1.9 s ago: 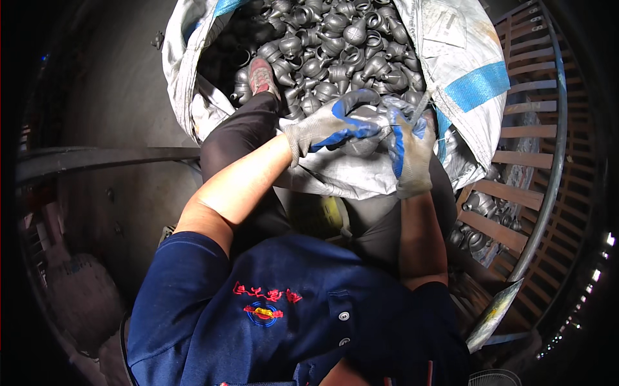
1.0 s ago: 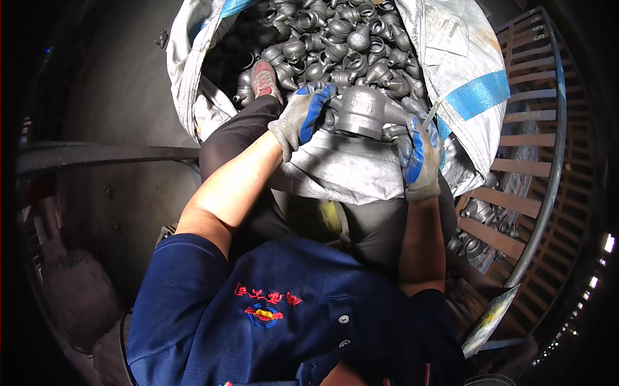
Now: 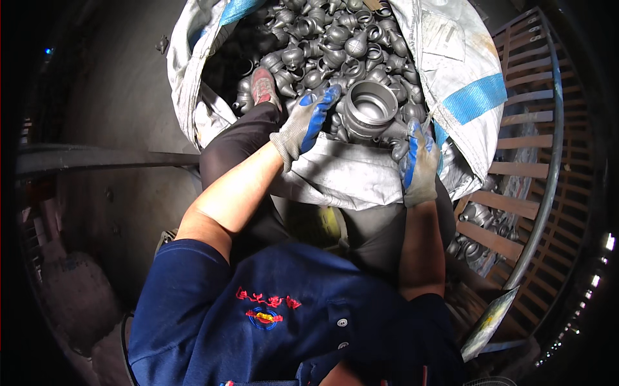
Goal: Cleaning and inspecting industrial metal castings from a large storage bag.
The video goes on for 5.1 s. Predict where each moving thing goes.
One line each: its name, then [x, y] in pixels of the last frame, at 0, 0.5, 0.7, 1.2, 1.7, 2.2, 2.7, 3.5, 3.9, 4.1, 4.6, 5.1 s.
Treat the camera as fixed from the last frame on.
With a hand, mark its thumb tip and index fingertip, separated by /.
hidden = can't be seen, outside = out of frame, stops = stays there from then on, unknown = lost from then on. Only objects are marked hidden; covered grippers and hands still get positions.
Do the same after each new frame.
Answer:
grey metal pipe casting: [369, 111] [381, 112] [378, 85] [559, 230] hidden hidden hidden hidden hidden hidden hidden hidden
grey metal pipe casting: hidden hidden hidden hidden hidden hidden hidden [363, 56] [365, 66] [359, 75] [344, 108] [337, 136]
flat metal scraping blade: [428, 118] [437, 126] hidden hidden hidden [411, 114] [403, 121] [391, 131] [391, 127] [392, 126] [400, 108] [380, 103]
left hand: [335, 89]/[346, 102] [346, 96]/[351, 98] [350, 67]/[357, 60] [564, 221]/[564, 209] [500, 143]/[506, 133] [295, 66]/[289, 69] [348, 48]/[340, 31] [361, 61]/[357, 40] [358, 68]/[355, 51] [355, 78]/[357, 75] [346, 96]/[353, 103] [328, 139]/[337, 141]
right hand: [415, 123]/[405, 124] [428, 131]/[416, 143] [421, 126]/[415, 128] [354, 137]/[364, 113] [383, 135]/[386, 126] [411, 140]/[397, 129] [385, 146]/[376, 135] [380, 153]/[370, 142] [382, 150]/[374, 138] [385, 149]/[376, 138] [384, 124]/[394, 114] [366, 116]/[375, 102]

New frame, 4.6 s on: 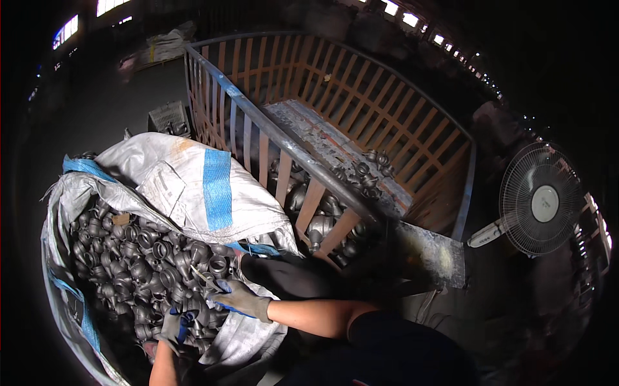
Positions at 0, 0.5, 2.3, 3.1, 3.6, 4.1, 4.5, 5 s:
grey metal pipe casting: [194, 312] [209, 339] [197, 308] [188, 317] [186, 310] [188, 308] [196, 307] [193, 310]
flat metal scraping blade: [203, 278] [195, 290] [218, 266] [212, 273] [209, 276] [211, 273] [218, 270] [214, 267]
left hand: [185, 305]/[193, 302] [206, 351]/[209, 346] [180, 318]/[187, 307] [183, 337]/[174, 322] [167, 327]/[163, 315] [174, 328]/[160, 314] [178, 325]/[166, 310] [174, 322]/[163, 309]
right hand: [210, 299]/[207, 283] [201, 308]/[194, 292] [221, 286]/[216, 282] [216, 301]/[205, 292] [209, 295]/[204, 293] [212, 289]/[213, 291] [222, 282]/[224, 291] [218, 287]/[218, 288]

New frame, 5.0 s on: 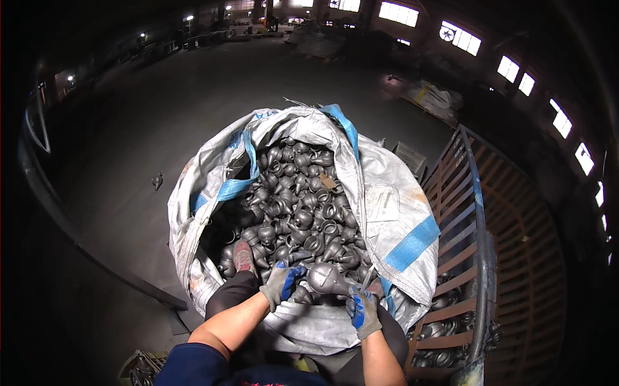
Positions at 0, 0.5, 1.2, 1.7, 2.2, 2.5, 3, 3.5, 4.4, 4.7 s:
grey metal pipe casting: [325, 279] [324, 277] [325, 282] [327, 279] [329, 281] [324, 281] [315, 279] [324, 278] [313, 269] [312, 267]
flat metal scraping blade: [368, 278] [371, 275] [373, 279] [371, 282] [375, 282] [369, 287] [353, 295] [372, 281] [342, 284] [329, 280]
left hand: [308, 268]/[311, 255] [306, 260]/[311, 255] [309, 264]/[312, 260] [304, 261]/[308, 266] [308, 264]/[316, 273] [306, 263]/[320, 270] [307, 263]/[324, 266] [319, 279]/[326, 268] [311, 277]/[319, 271] [315, 287]/[320, 279]
right hand: [354, 288]/[352, 289] [357, 289]/[356, 286] [362, 288]/[353, 286] [358, 290]/[352, 287] [360, 291]/[356, 293] [352, 292]/[350, 291] [330, 305]/[335, 289] [345, 295]/[355, 284] [345, 307]/[347, 292] [337, 302]/[338, 290]

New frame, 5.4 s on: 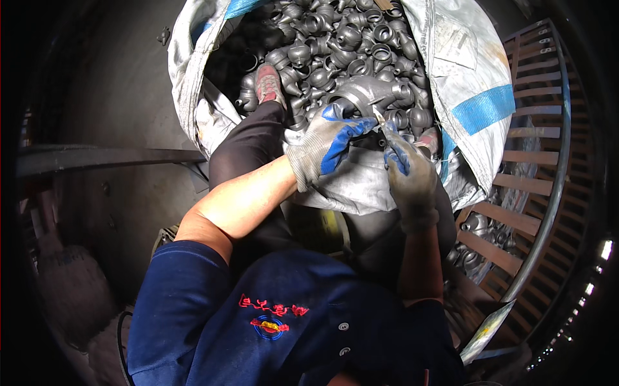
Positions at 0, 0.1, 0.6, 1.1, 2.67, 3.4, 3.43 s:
grey metal pipe casting: [365, 98] [364, 96] [365, 103] [369, 105] [389, 131] [402, 132] [404, 132]
flat metal scraping blade: [381, 121] [383, 124] [382, 125] [387, 131] [427, 133] [460, 137] [462, 137]
left hand: [365, 132]/[375, 125] [363, 132]/[373, 124] [369, 136]/[377, 131] [377, 128]/[380, 122] [380, 144]/[385, 137] [368, 103]/[377, 100] [371, 103]/[381, 101]
right hand: [392, 158]/[393, 136] [396, 159]/[397, 135] [397, 156]/[394, 134] [400, 157]/[391, 139] [401, 155]/[418, 132] [436, 150]/[436, 140] [437, 150]/[436, 141]

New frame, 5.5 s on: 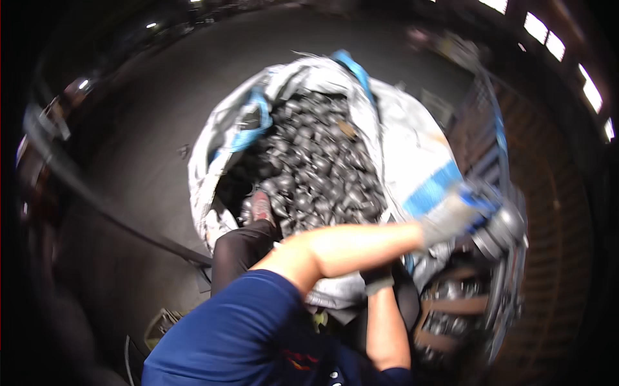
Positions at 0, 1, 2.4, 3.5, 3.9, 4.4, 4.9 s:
grey metal pipe casting: hidden hidden [312, 195] [323, 210] [320, 215] [314, 202] [318, 207]
flat metal scraping blade: hidden [377, 221] [368, 222] [363, 218] [326, 239] [326, 245] [337, 239]
left hand: [491, 203]/[489, 204] [326, 201]/[326, 198] [307, 189]/[304, 184] [308, 205]/[314, 196] [307, 195]/[325, 196] [315, 193]/[322, 182] [314, 191]/[329, 190]
right hand: [368, 233]/[357, 227] [375, 232]/[366, 226] [359, 237]/[351, 239] [340, 228]/[345, 222] [315, 242]/[327, 229] [311, 248]/[323, 226] [317, 243]/[329, 222]

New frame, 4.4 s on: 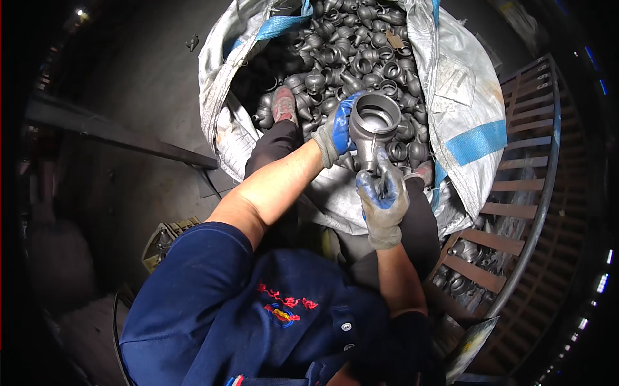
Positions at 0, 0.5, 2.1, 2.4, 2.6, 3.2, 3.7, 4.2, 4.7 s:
grey metal pipe casting: [373, 124] [376, 131] [383, 148] [382, 137] [376, 134] [374, 135] [373, 134] [373, 140] [371, 140]
flat metal scraping blade: [379, 180] [392, 177] [445, 169] [461, 168] [445, 164] [398, 150] [392, 149] stops
left hand: [374, 112]/[384, 101] [374, 109]/[392, 113] [370, 114]/[389, 122] [376, 141]/[397, 126] [381, 155]/[396, 127] [354, 101]/[384, 113] [354, 102]/[382, 113] [356, 108]/[385, 121] [355, 106]/[381, 118]
right hand: [359, 179]/[381, 157] [367, 173]/[387, 153] [413, 155]/[424, 145] [441, 167]/[432, 154] [425, 170]/[423, 155] [401, 181]/[407, 159] [396, 180]/[402, 157] [404, 177]/[407, 161] [400, 178]/[405, 162]

